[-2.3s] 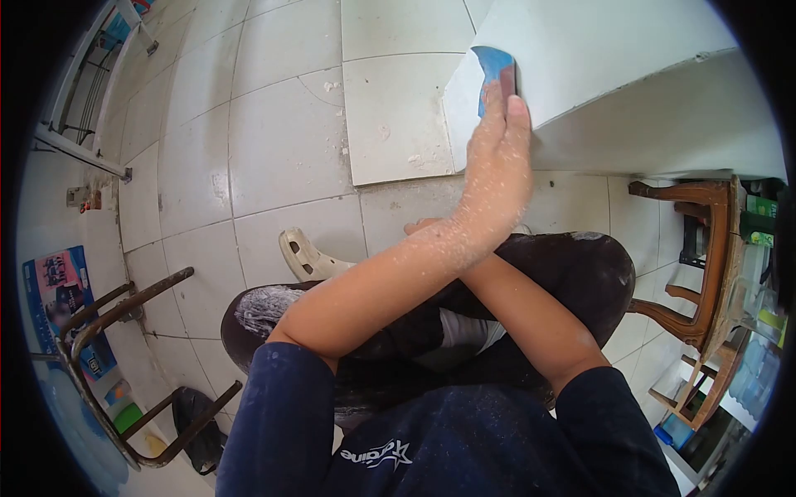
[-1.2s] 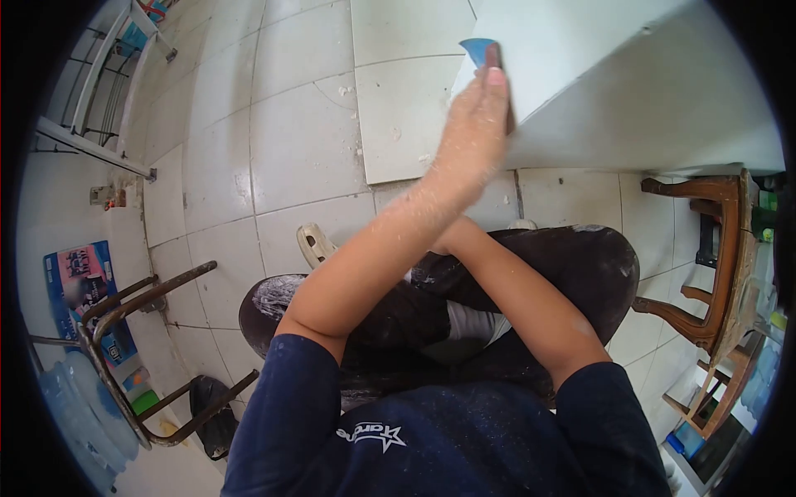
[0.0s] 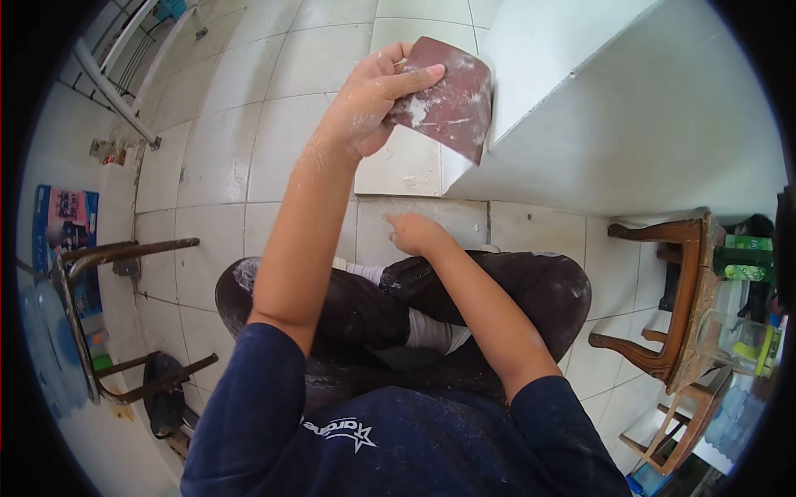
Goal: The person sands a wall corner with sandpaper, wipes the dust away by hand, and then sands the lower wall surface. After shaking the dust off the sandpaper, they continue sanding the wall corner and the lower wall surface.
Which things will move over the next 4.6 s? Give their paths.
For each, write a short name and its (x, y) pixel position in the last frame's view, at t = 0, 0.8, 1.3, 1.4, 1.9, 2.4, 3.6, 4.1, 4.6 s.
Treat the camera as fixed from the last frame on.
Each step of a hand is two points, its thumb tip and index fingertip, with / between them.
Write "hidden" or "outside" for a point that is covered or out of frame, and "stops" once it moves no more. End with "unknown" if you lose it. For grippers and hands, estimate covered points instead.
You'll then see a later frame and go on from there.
maroon sandpaper with blue backing: (444, 97) (362, 140) (445, 123) (451, 120) (460, 102) (463, 95) (458, 100) (454, 100) (463, 95)
left hand: (440, 66)/(442, 62) (365, 138)/(372, 122) (460, 124)/(445, 116) (463, 119)/(456, 116) (464, 100)/(472, 99) (463, 102)/(471, 102) (462, 97)/(469, 106) (459, 94)/(466, 110) (462, 90)/(481, 111)
right hand: (390, 238)/(390, 221) (375, 169)/(363, 172) (364, 262)/(359, 247) (369, 256)/(364, 239) (362, 253)/(360, 224) (367, 249)/(362, 229) (368, 248)/(364, 236) (377, 254)/(376, 251) (381, 244)/(381, 234)

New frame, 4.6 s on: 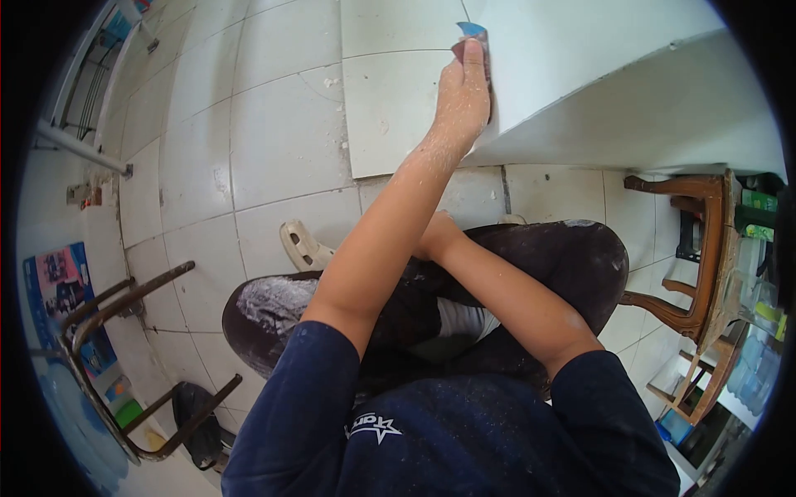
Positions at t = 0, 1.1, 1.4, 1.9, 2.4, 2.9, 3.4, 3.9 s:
maroon sandpaper with blue backing: (473, 51) (427, 44) (472, 104) (474, 117) (474, 117) (463, 109) (454, 97) (449, 95)
left hand: (473, 45)/(494, 69) (192, 102)/(219, 110) (216, 98)/(239, 110) (179, 123)/(213, 125) (201, 105)/(225, 106) (248, 97)/(248, 87) (243, 104)/(266, 124) (290, 110)/(294, 123)
right hand: (392, 231)/(390, 218) (430, 67)/(413, 32) (461, 139)/(461, 93) (455, 145)/(459, 102) (456, 145)/(464, 112) (445, 139)/(452, 107) (437, 127)/(444, 98) (429, 120)/(438, 96)

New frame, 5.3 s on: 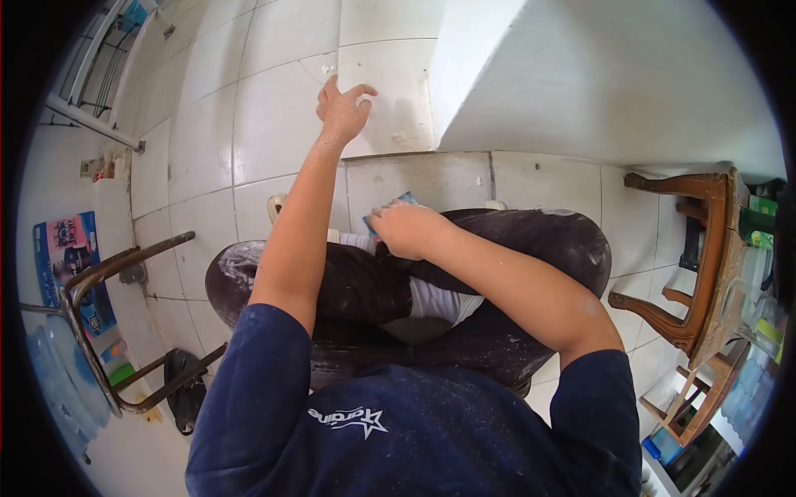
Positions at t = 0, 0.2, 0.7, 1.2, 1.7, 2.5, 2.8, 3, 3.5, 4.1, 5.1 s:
maroon sandpaper with blue backing: (393, 211) (396, 204) (411, 210) stops
left hand: (363, 106)/(370, 94) (363, 117)/(369, 105) (373, 113)/(373, 100) (379, 113)/(373, 101) (377, 114)/(373, 102) (375, 113)/(371, 107) (377, 114)/(370, 111) (375, 114)/(370, 114) (377, 114)/(371, 113) (369, 115)/(364, 110) (371, 112)/(367, 108)
right hand: (380, 238)/(383, 229) (387, 227)/(387, 220) (389, 246)/(391, 240) (386, 251)/(389, 245) (379, 252)/(390, 245) (385, 252)/(390, 244) (384, 253)/(390, 245) (384, 252)/(391, 244) (385, 251)/(393, 240) (388, 253)/(393, 242) (392, 247)/(381, 227)

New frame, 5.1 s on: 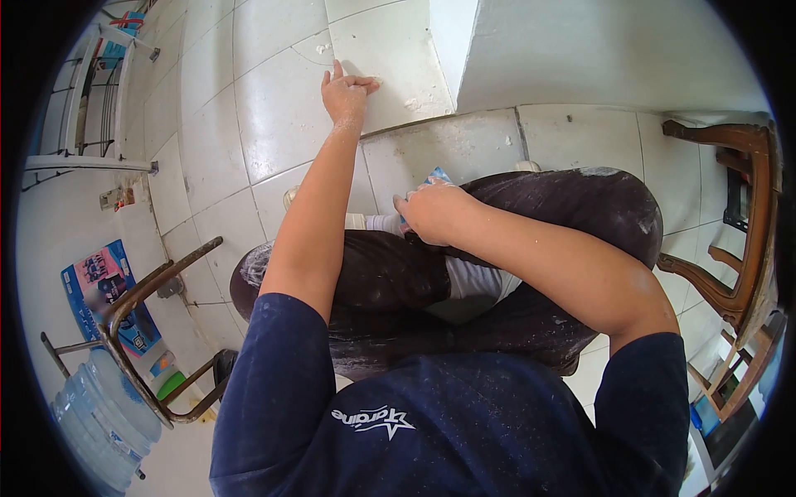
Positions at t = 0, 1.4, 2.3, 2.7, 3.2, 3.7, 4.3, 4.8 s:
maroon sandpaper with blue backing: (432, 184) (431, 183) (434, 181) (435, 181) (430, 173) (381, 95) (369, 91) (366, 88)
left hand: (376, 84)/(370, 80) (383, 82)/(370, 77) (381, 84)/(377, 70) (375, 79)/(377, 67) (332, 44)/(333, 32) (204, 105)/(215, 95) (146, 141)/(163, 124) (137, 148)/(148, 136)
right hand: (420, 226)/(406, 205) (411, 229)/(408, 205) (417, 226)/(415, 209) (413, 228)/(415, 210) (414, 213)/(413, 202) (386, 113)/(368, 92) (362, 101)/(354, 83) (357, 101)/(355, 85)

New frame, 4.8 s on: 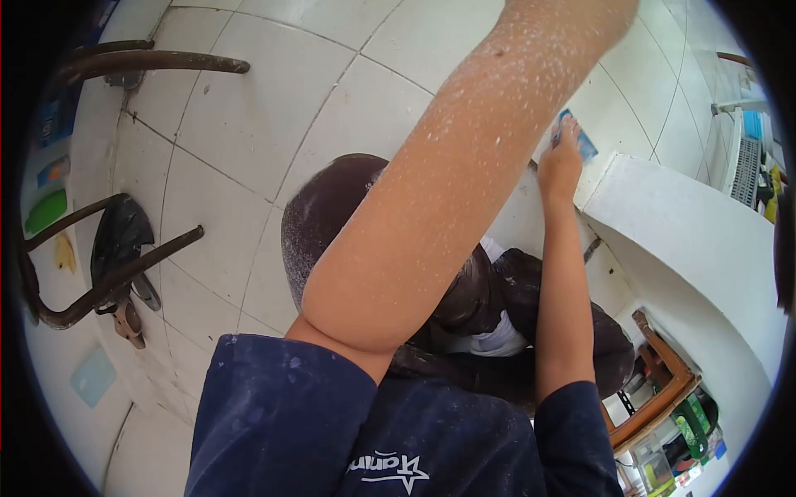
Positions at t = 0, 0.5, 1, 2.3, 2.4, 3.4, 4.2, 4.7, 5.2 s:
maroon sandpaper with blue backing: (573, 137) (572, 146) (570, 155) (576, 141) (568, 154) (564, 145) (570, 149) (588, 135) (567, 156)

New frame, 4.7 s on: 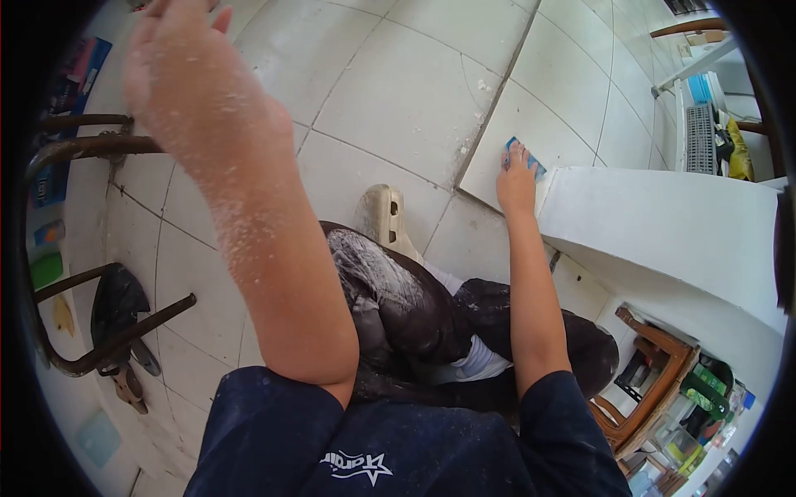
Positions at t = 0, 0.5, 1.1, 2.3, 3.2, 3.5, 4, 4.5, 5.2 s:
maroon sandpaper with blue backing: (522, 160) (506, 185) (559, 185) (614, 256) (614, 251) (611, 248) (600, 237) (597, 219) (594, 227)
left hand: outside outside outside (620, 237)/(619, 201) (603, 163)/(582, 109) (598, 161)/(574, 127) (602, 237)/(580, 207) (584, 211)/(583, 184) (595, 209)/(585, 191)
right hand: (500, 166)/(514, 149) (490, 183)/(504, 163) (566, 167)/(543, 164) (646, 237)/(614, 216) (646, 236)/(617, 214) (645, 233)/(617, 211) (636, 229)/(607, 208) (624, 223)/(593, 206) (622, 228)/(587, 209)

